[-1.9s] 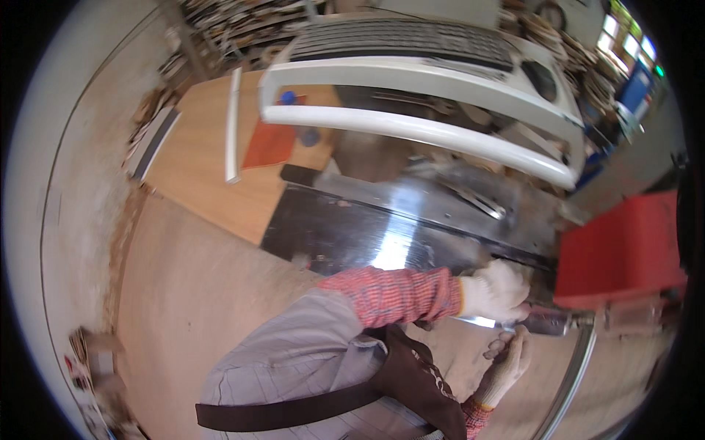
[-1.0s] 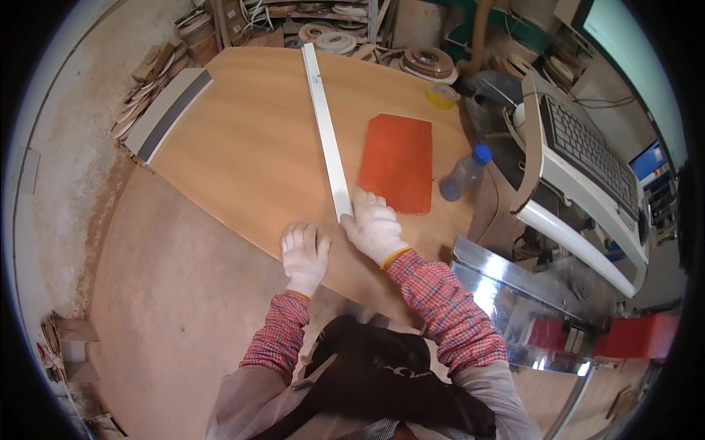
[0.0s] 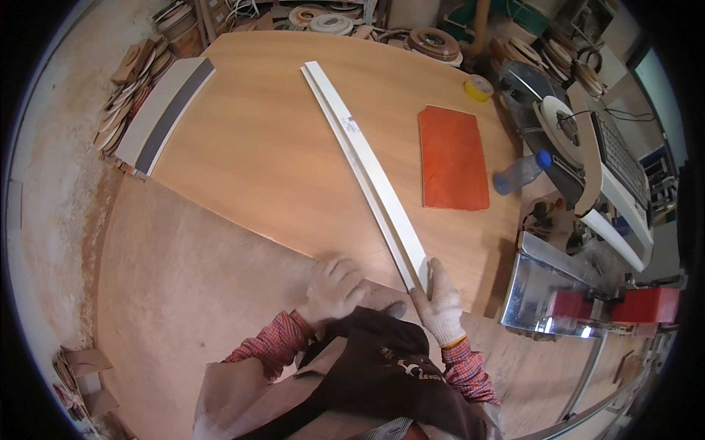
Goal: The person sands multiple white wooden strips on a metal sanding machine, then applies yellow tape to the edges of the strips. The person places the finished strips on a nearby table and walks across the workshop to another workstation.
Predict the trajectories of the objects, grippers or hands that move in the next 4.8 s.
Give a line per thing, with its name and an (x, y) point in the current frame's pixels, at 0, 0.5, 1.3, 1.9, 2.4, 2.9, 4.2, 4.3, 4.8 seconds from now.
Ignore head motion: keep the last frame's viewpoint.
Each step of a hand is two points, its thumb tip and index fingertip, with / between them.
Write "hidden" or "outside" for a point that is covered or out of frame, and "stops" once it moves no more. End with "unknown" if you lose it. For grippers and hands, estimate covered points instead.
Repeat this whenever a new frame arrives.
white wooden strip: (371, 165) (382, 158) (376, 151) (403, 189) (369, 214) (376, 209) (354, 187) stops
white wooden strip: (359, 174) (366, 186) (366, 171) (381, 197) (360, 224) (357, 220) (318, 219) (322, 222) (342, 220)
left hand: (362, 285)/(361, 279) (354, 240)/(349, 220) (388, 240)/(389, 217) (400, 214)/(403, 193) (372, 228)/(371, 204) (354, 242)/(382, 210) (370, 282)/(381, 262) (373, 281)/(387, 263) (398, 279)/(411, 260)
right hand: (417, 289)/(435, 259) (432, 277)/(447, 251) (409, 286)/(441, 260) (410, 271)/(437, 244) (443, 295)/(470, 289) (451, 295)/(462, 292) (584, 272)/(587, 268) (588, 273)/(590, 272) (570, 310)/(570, 300)

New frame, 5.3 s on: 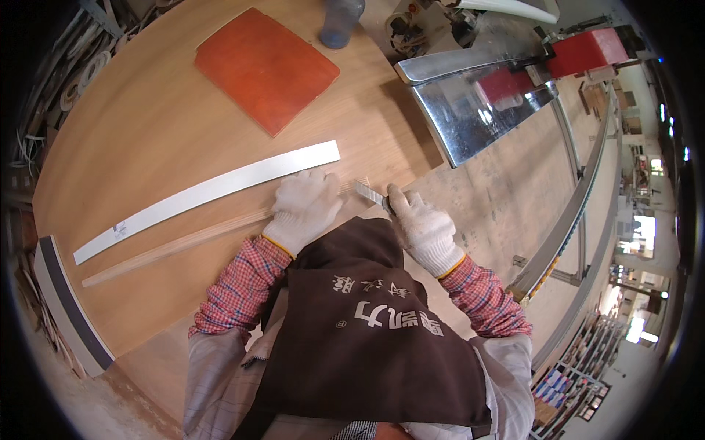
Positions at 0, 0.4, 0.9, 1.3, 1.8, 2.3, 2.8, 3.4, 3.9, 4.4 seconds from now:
white wooden strip: (225, 228) (224, 227) (222, 227) (218, 228) (213, 229) (213, 208) (213, 208) (203, 218) (207, 203) (205, 207)
utility knife: (381, 200) (376, 190) (378, 188) (400, 150) (408, 146) (496, 102) (494, 45) (342, 94) (355, 92) (355, 92)
left hand: (338, 201)/(327, 190) (339, 195)/(330, 180) (341, 197)/(331, 180) (349, 208)/(338, 193) (289, 220)/(273, 177) (269, 205)/(243, 167) (270, 202)/(242, 162) (263, 206)/(235, 166) (262, 209)/(238, 162) (260, 207)/(239, 160)
right hand: (397, 214)/(394, 190) (378, 206)/(392, 191) (381, 198)/(390, 186) (395, 160)/(407, 156) (404, 153)/(409, 142) (484, 102)/(489, 96) (485, 39)/(489, 41) (343, 107)/(354, 99) (340, 155)/(350, 140) (328, 161)/(337, 143)

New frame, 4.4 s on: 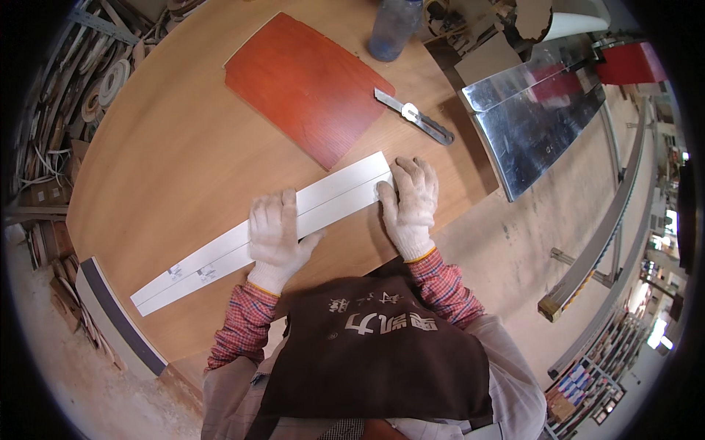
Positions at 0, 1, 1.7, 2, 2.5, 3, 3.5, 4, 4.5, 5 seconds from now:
white wooden strip: (256, 225) (250, 227) (253, 230) (258, 232) (235, 238) stops
white wooden strip: (262, 243) (256, 245) (257, 248) (260, 250) (241, 256) stops
yellow tape roll: outside outside outside outside outside outside (305, 208) (340, 239) (351, 252) (332, 290)
left hand: (316, 230)/(292, 189) (320, 229)/(293, 190) (326, 233)/(294, 193) (327, 236)/(293, 198) (250, 131)/(226, 92) (250, 6)/outside (292, 184)/(312, 171) (341, 257)/(333, 195) (355, 268)/(351, 209) (354, 299)/(350, 241)
right hand: (384, 185)/(395, 167) (385, 184)/(396, 165) (385, 172)/(385, 151) (392, 183)/(402, 159) (413, 185)/(415, 167) (420, 206)/(419, 192) (316, 215)/(324, 143) (377, 254)/(378, 224) (387, 260)/(394, 248) (380, 268)/(380, 266)

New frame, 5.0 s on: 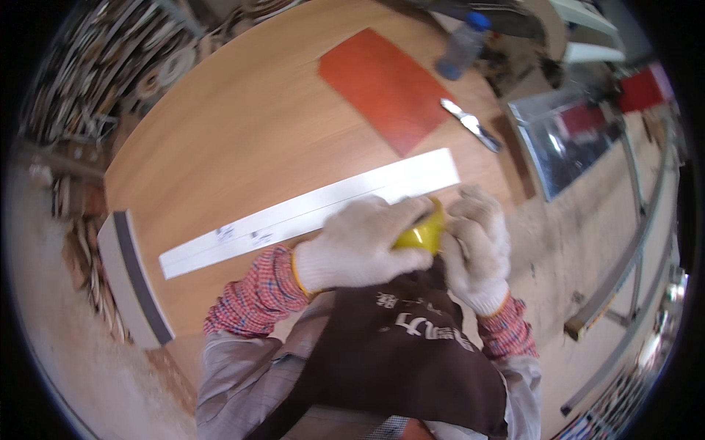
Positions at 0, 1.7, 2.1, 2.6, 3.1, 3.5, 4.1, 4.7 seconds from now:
white wooden strip: (300, 206) (300, 206) (381, 172) (336, 188) (388, 169) (381, 167) (319, 203) (328, 207)
white wooden strip: (304, 223) (304, 223) (383, 196) (340, 206) (390, 201) (382, 196) (322, 223) (332, 227)
yellow tape roll: (416, 228) (320, 198) (308, 200) (308, 200) (308, 200) (308, 200) (308, 200) (301, 224)
left hand: (422, 258)/(423, 208) (341, 202)/(333, 200) (373, 211)/(367, 170) (393, 206)/(379, 168) (388, 216)/(381, 163) (390, 211)/(385, 163) (401, 206)/(388, 168) (322, 217)/(315, 204)
right hand: (447, 231)/(451, 224) (466, 164)/(469, 164) (463, 166)/(467, 163) (461, 166)/(465, 165) (441, 193)/(432, 173) (481, 176)/(446, 161) (447, 201)/(447, 173) (363, 233)/(356, 206)

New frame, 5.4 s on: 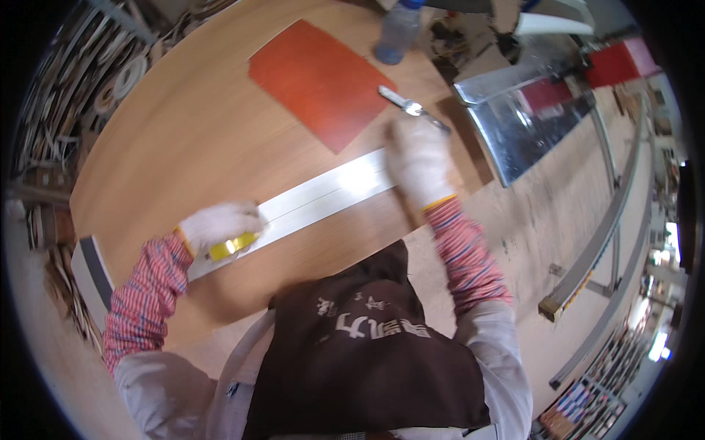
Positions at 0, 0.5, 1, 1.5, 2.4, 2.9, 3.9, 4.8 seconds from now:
white wooden strip: (275, 207) (275, 207) (275, 207) (275, 207) (275, 207) (275, 207) (328, 170) (474, 115)
white wooden strip: (282, 225) (282, 225) (282, 225) (282, 225) (282, 225) (282, 225) (340, 187) (478, 133)
utility knife: (415, 110) (375, 178) (304, 214) (320, 118) stops
yellow tape roll: (233, 242) (236, 240) (226, 245) (229, 238) (244, 214) (253, 202) (188, 158) (188, 158)
left hand: (264, 225)/(260, 224) (266, 228)/(261, 226) (248, 229)/(251, 221) (242, 229)/(253, 201) (277, 232)/(263, 190) (247, 214)/(245, 172) (355, 220)/(347, 168) (520, 119)/(513, 96)
right hand: (389, 145)/(393, 135) (384, 186)/(379, 183) (311, 221)/(311, 217) (285, 211)/(261, 187) (294, 214)/(287, 206) (284, 194)/(300, 169) (490, 236)/(502, 223) (589, 68)/(593, 57)

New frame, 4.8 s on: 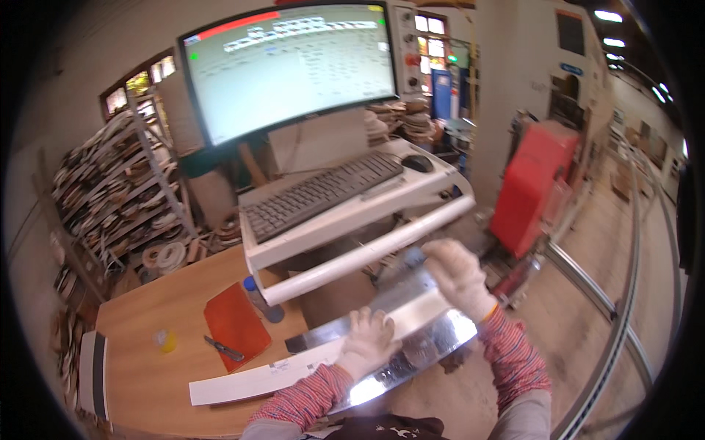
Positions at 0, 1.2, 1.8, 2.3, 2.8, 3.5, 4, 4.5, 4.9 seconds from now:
white wooden strip: (326, 353) (347, 338) (347, 337) (364, 327) (366, 334) (364, 333) (408, 310) (446, 286) (457, 289)
white wooden strip: (329, 366) (349, 353) (348, 351) (366, 342) (371, 346) (370, 346) (413, 325) (449, 300) (463, 302)
left hand: (399, 344)/(387, 325) (393, 348)/(381, 324) (394, 348)/(382, 324) (390, 351)/(381, 327) (166, 369)/(161, 363) (202, 390)/(192, 392) (241, 409)/(225, 396) (297, 399)/(272, 379) (362, 372)/(340, 362)
right hand: (431, 263)/(428, 248) (406, 162)/(405, 156) (406, 164)/(404, 159) (426, 312)/(418, 304) (379, 347)/(379, 358) (391, 347)/(385, 357) (435, 323)/(431, 334) (486, 287)/(480, 299) (481, 306)/(471, 320)

